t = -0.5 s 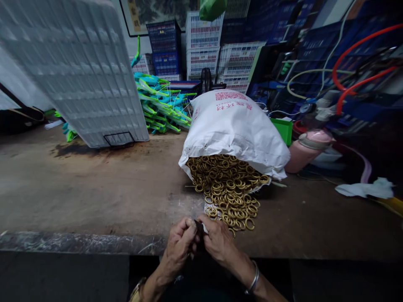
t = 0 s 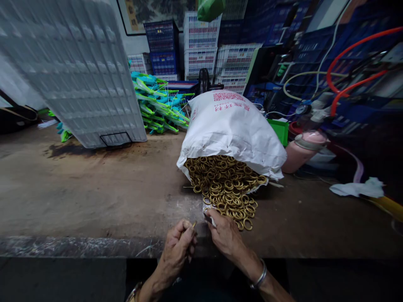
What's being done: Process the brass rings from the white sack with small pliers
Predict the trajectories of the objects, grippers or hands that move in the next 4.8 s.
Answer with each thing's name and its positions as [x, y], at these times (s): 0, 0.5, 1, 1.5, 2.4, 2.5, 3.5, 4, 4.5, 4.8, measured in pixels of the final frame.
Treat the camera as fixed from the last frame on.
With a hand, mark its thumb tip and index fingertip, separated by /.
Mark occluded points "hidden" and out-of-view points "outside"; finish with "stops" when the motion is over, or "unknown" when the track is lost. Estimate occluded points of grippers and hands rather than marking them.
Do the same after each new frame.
small pliers: [209, 220] [199, 232] [211, 219] [207, 214] [207, 211] [205, 213] [201, 216] [204, 207] [199, 213] [198, 215]
bunch of brass rings: hidden hidden [183, 253] [177, 246] hidden hidden [179, 222] [176, 221] [175, 226] [176, 233]
brass ring: hidden hidden hidden hidden [195, 217] [195, 216] [188, 214] [189, 214] [187, 217] [187, 218]
left hand: [194, 227]/[192, 237] [192, 227]/[190, 238] [189, 231]/[191, 244] [181, 223]/[186, 230] [195, 211]/[193, 220] [194, 211]/[191, 219] [190, 216]/[192, 211] [189, 213]/[189, 219] [187, 217]/[187, 219] [189, 219]/[188, 227]
right hand: [214, 226]/[203, 219] [211, 241]/[198, 228] [219, 226]/[209, 217] [218, 217]/[210, 213] [198, 212]/[197, 216] [197, 211]/[196, 210] [191, 215]/[195, 222] [192, 209]/[195, 216] [190, 210]/[193, 218] [189, 214]/[191, 220]

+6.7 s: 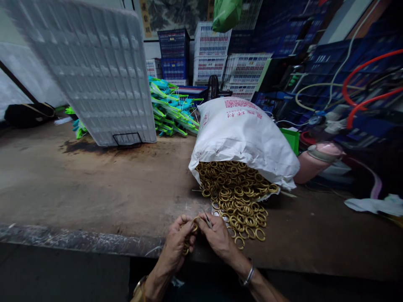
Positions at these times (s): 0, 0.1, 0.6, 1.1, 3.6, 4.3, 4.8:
bunch of brass rings: [186, 247] [187, 248] [185, 231] [184, 230] hidden hidden hidden
left hand: [194, 220]/[191, 222] [194, 220]/[192, 224] [198, 224]/[196, 229] [197, 221]/[195, 228] unknown

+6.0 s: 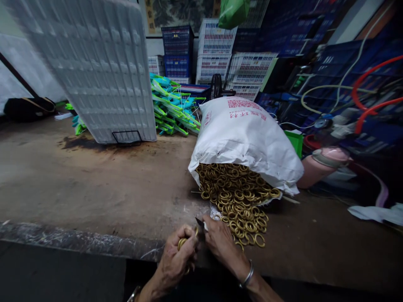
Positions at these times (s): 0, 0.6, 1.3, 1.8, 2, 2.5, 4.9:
small pliers: [202, 224] [216, 217] [212, 214] [211, 212] [210, 213] [212, 221] [210, 220]
bunch of brass rings: [183, 246] [179, 245] [179, 244] [187, 232] [184, 230] [185, 246] hidden
brass ring: hidden hidden [209, 221] [199, 225] [196, 223] [198, 223] hidden
left hand: [196, 234]/[193, 243] [189, 223]/[187, 225] [188, 221]/[186, 225] [200, 228]/[203, 227] [199, 223]/[198, 227] [197, 224]/[195, 229] unknown
right hand: [210, 234]/[201, 228] [218, 221]/[217, 216] [214, 217]/[211, 217] [199, 216]/[199, 221] [198, 214]/[201, 226] [203, 215]/[204, 226] [203, 219]/[200, 221]

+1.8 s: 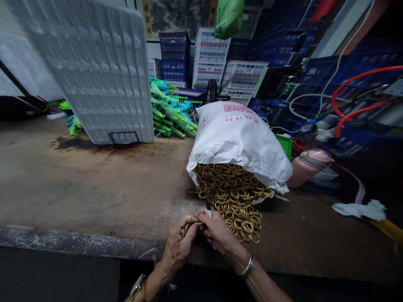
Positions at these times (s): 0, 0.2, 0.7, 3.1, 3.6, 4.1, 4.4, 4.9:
small pliers: [209, 211] [208, 211] [209, 219] [208, 218] [213, 220] [215, 220] [210, 231] [206, 228]
bunch of brass rings: [186, 230] [183, 228] [185, 243] hidden hidden hidden hidden hidden
brass ring: hidden hidden hidden [199, 226] [200, 226] [201, 227] [197, 234] [193, 238]
left hand: [199, 225]/[201, 224] [197, 221]/[197, 225] [196, 222]/[194, 227] unknown
right hand: [197, 214]/[197, 219] [197, 212]/[199, 224] [201, 214]/[202, 224] [201, 217]/[198, 220] [203, 219]/[203, 224] [205, 221]/[206, 225] [199, 231]/[200, 237] [196, 231]/[196, 238]

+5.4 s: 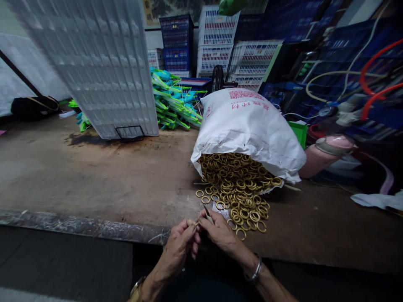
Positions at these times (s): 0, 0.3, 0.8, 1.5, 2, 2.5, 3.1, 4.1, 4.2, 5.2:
small pliers: [208, 216] [203, 226] [200, 228] [248, 237] [232, 223] [222, 214] [221, 214] [209, 216] stops
brass ring: hidden hidden hidden hidden [226, 227] [207, 219] [206, 222] [192, 225] [191, 227] hidden
brass ring: [205, 215] [205, 215] [205, 215] [205, 215] [205, 215] [205, 215] [205, 215] [205, 215] [205, 215] [199, 220]
left hand: [197, 225]/[198, 231] [194, 223]/[195, 230] [192, 225]/[194, 234] [194, 223]/[197, 220] [213, 227]/[210, 225] [206, 221]/[209, 223] [205, 220]/[205, 229] [189, 224]/[192, 233] [188, 222]/[191, 230] [199, 221]/[200, 229]
right hand: [199, 217]/[198, 223] [205, 229]/[199, 231] [208, 236]/[197, 234] [244, 236]/[245, 230] [230, 224]/[229, 226] [210, 215]/[212, 219] [212, 213]/[211, 223] [214, 220]/[210, 214] [211, 219]/[208, 212] [201, 215]/[201, 223]

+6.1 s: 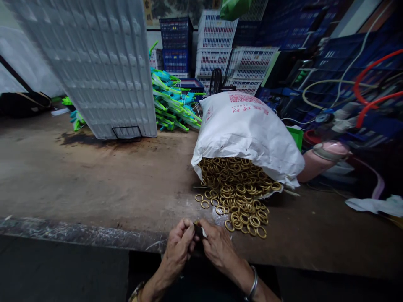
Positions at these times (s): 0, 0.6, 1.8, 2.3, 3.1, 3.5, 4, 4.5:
small pliers: [200, 231] [204, 206] [206, 215] [198, 227] [198, 198] [197, 203] [202, 219] [204, 216]
brass ring: [205, 204] hidden [194, 223] [190, 225] [184, 225] hidden hidden hidden
brass ring: [199, 197] [199, 197] [199, 197] [199, 197] hidden hidden [194, 222] [192, 220]
small bunch of brass rings: hidden [183, 253] hidden hidden [177, 243] [178, 237] [179, 228] hidden
left hand: [195, 223]/[194, 231] [191, 226]/[195, 236] [193, 223]/[193, 232] [190, 221]/[189, 229] [184, 220]/[186, 229] [182, 217]/[182, 224] [189, 217]/[189, 225] [192, 219]/[190, 224]
right hand: [208, 239]/[198, 234] [209, 209]/[207, 202] [196, 215]/[198, 223] [204, 233]/[195, 231] [203, 200]/[201, 196] [203, 206]/[199, 203] [193, 218]/[193, 223] [193, 218]/[193, 224]

